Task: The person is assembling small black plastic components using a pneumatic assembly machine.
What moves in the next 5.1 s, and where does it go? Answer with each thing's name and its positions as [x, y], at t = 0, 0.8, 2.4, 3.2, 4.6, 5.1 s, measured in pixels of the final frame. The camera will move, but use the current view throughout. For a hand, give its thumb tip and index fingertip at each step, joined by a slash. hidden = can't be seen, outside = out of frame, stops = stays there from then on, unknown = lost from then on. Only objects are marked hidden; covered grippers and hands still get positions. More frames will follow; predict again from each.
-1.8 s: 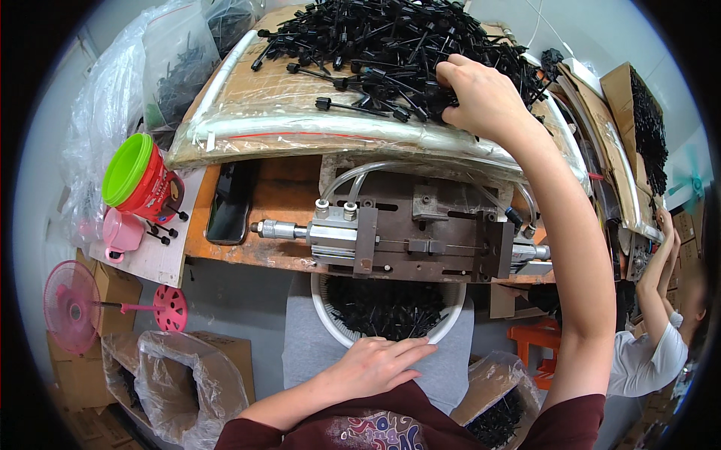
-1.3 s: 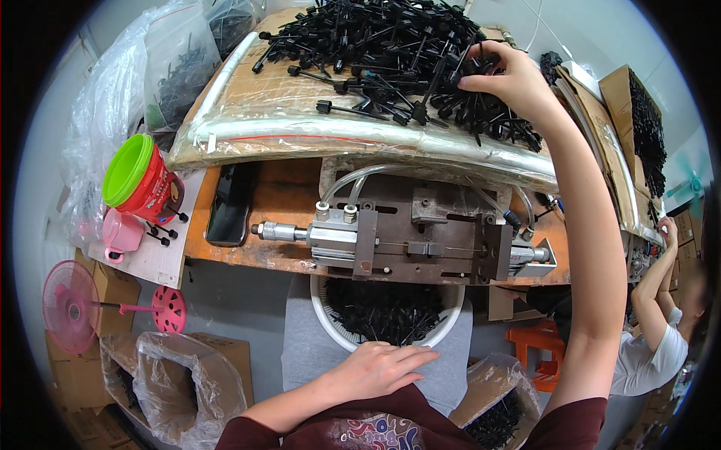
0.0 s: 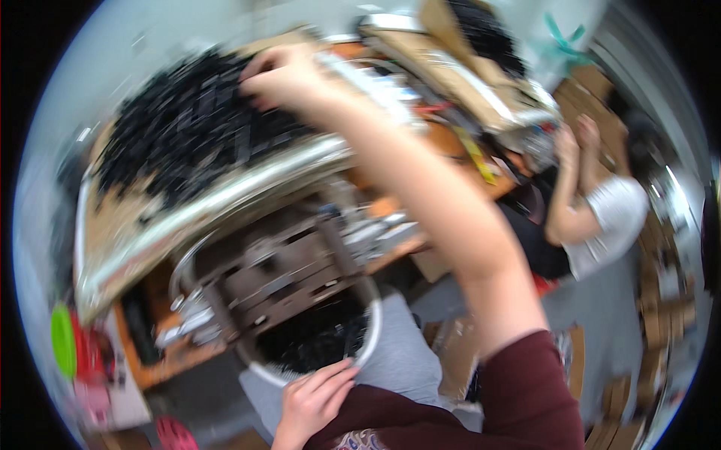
bunch of black plastic stems: [248, 92] [236, 87] [240, 139] [348, 242] [346, 279] [289, 321]
black plastic stem with cap: hidden hidden hidden [294, 303] [283, 284] hidden
left hand: [348, 384]/[351, 372] [343, 380]/[351, 367] [279, 318]/[242, 281] [315, 346]/[301, 330] [311, 323]/[298, 308] [291, 324]/[334, 319]
right hand: [240, 90]/[242, 85] [232, 96]/[234, 91] [276, 149]/[255, 137] [360, 257]/[355, 243] [353, 298]/[356, 279] [330, 359]/[307, 343]

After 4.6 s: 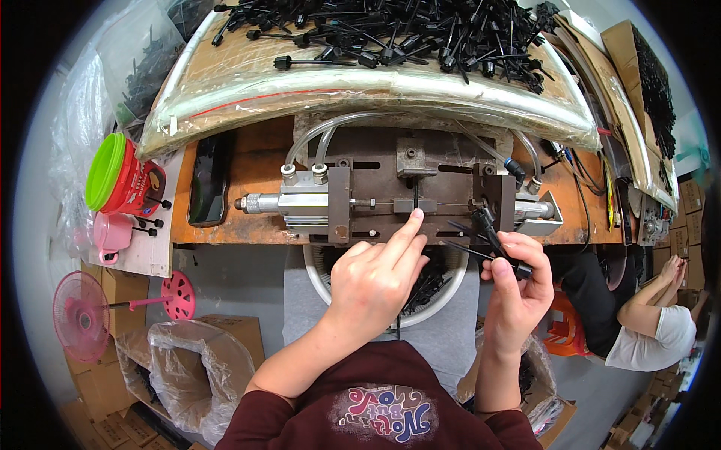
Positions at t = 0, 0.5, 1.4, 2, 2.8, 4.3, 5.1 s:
bunch of black plastic stems: [493, 242] [409, 252] [392, 262] [354, 271] [379, 301] [368, 287] [340, 281]
black plastic stem with cap: hidden hidden [433, 230] [417, 204] [410, 241] hidden hidden
black plastic stem with cap: hidden hidden hidden hidden [419, 310] [419, 205] hidden
left hand: [421, 264]/[419, 242] [417, 258]/[459, 276] [392, 270]/[396, 266] [370, 277]/[377, 271] [403, 314]/[397, 296] [372, 295]/[374, 281] [375, 291]/[376, 266]
right hand: [489, 264]/[504, 248] [421, 311]/[418, 286] [426, 280]/[434, 263] [428, 262]/[423, 243] [426, 325]/[417, 291] [417, 253]/[419, 243] [436, 285]/[441, 261]

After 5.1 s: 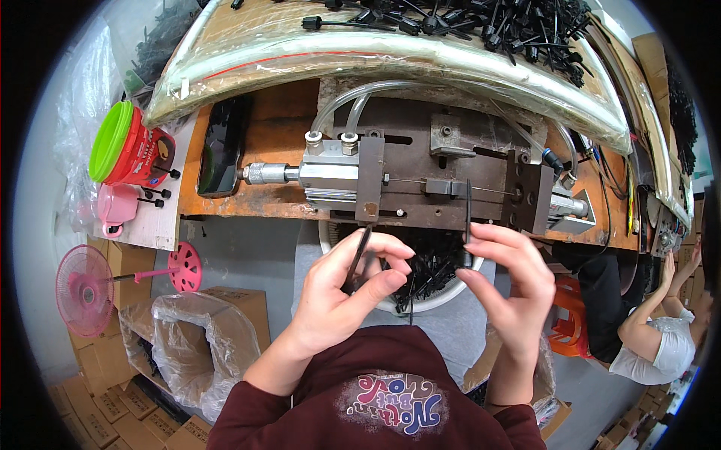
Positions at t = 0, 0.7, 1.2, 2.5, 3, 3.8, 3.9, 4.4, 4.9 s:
bunch of black plastic stems: [364, 263] [365, 262] [372, 257] [366, 255] [353, 245] [354, 244] [359, 247] [358, 253] [363, 257]
black plastic stem with cap: [467, 227] [451, 187] [452, 186] hidden hidden hidden hidden hidden hidden
black plastic stem with cap: hidden hidden hidden [436, 320] [429, 319] [423, 316] [422, 317] [425, 320] [461, 221]
left hand: [401, 277]/[404, 250] [367, 241]/[405, 254] [380, 248]/[409, 259] [423, 256]/[433, 266] [411, 246]/[422, 253] [410, 250]/[417, 261] [412, 253]/[418, 265] [414, 268]/[423, 269] [414, 268]/[423, 242]
right hand: [463, 273]/[471, 249] [456, 248]/[450, 226] [457, 247]/[453, 227] [435, 360]/[440, 341] [433, 366]/[437, 346] [425, 358]/[428, 337] [423, 358]/[427, 337] [424, 358]/[427, 339] [452, 272]/[457, 251]

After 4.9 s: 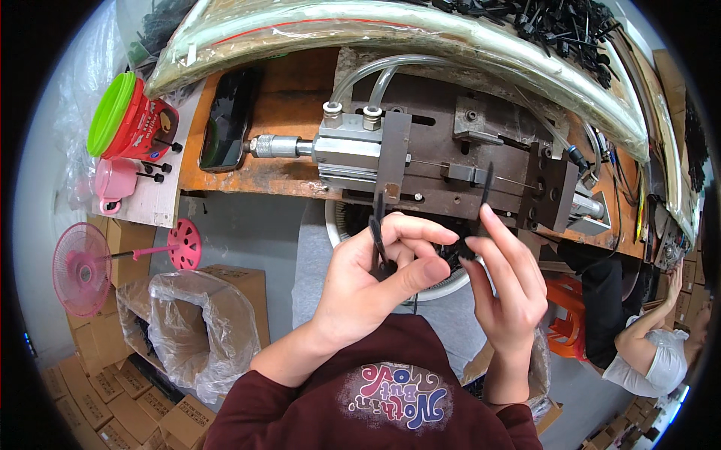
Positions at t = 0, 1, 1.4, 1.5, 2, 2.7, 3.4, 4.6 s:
bunch of black plastic stems: [380, 243] [389, 227] hidden hidden hidden hidden hidden hidden
black plastic stem with cap: [481, 211] [473, 179] hidden hidden hidden hidden hidden hidden
black plastic stem with cap: hidden hidden [454, 248] [485, 215] [474, 172] [468, 186] hidden hidden
black plastic stem with cap: hidden hidden [413, 241] [392, 231] [403, 244] [434, 213] [469, 175] hidden
left hand: [436, 259]/[443, 231] [408, 232]/[440, 232] [425, 242]/[459, 227] [408, 234]/[439, 217] [426, 297]/[431, 205] [423, 276]/[432, 236] [455, 234]/[462, 214] unknown
right hand: [467, 264]/[476, 243] [464, 243]/[471, 227] [446, 293]/[450, 276] [465, 263]/[474, 247] [469, 237]/[469, 215] [460, 244]/[467, 228] [411, 326]/[422, 313] [407, 330]/[414, 314]

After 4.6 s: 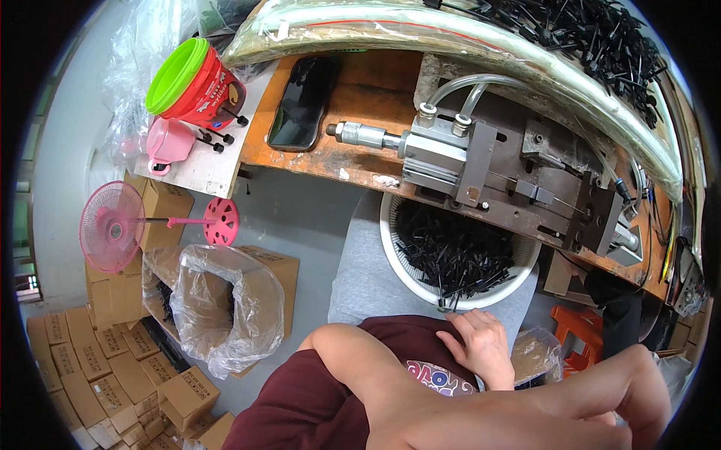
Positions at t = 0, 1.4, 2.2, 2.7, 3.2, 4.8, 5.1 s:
bunch of black plastic stems: hidden hidden hidden hidden [581, 38] [624, 274] [601, 283]
black plastic stem with cap: hidden hidden hidden hidden hidden [545, 232] [531, 195]
right hand: [442, 334]/[451, 320] [451, 299]/[450, 290] [449, 299]/[452, 285] [645, 141]/[648, 130] [591, 67]/[570, 35] [599, 253]/[623, 236] [580, 266]/[606, 255]

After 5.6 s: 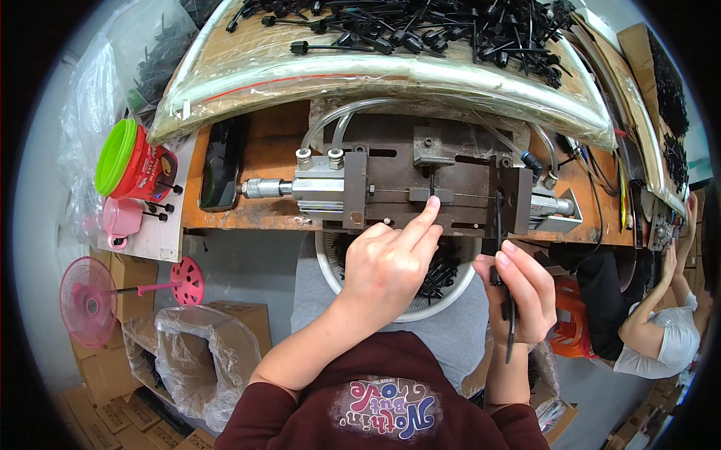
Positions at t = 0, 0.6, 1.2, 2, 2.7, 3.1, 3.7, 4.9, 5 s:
bunch of black plastic stems: [504, 283] [482, 291] [504, 282] hidden hidden hidden hidden hidden hidden
black plastic stem with cap: [433, 197] [434, 217] hidden hidden hidden hidden hidden hidden hidden
black plastic stem with cap: hidden [453, 234] [428, 197] hidden hidden hidden hidden hidden hidden
black plastic stem with cap: hidden hidden hidden [450, 275] [419, 201] [426, 196] [430, 195] hidden hidden
black plastic stem with cap: hidden hidden hidden [452, 306] [516, 289] [519, 269] [486, 279] [433, 192] [433, 193]
left hand: [427, 250]/[432, 232] [443, 288]/[454, 257] [424, 252]/[430, 229] [418, 304]/[444, 291] [410, 266]/[423, 245] [421, 253]/[427, 232] [424, 248]/[431, 231] [420, 339]/[429, 319] [424, 340]/[426, 325]
right hand: [478, 264]/[498, 253] [464, 277]/[472, 263] [500, 282]/[495, 273] [464, 275]/[437, 270] [547, 293]/[510, 266] [561, 295]/[520, 252] [452, 307]/[467, 292] [430, 247]/[433, 235] [430, 247]/[433, 235]

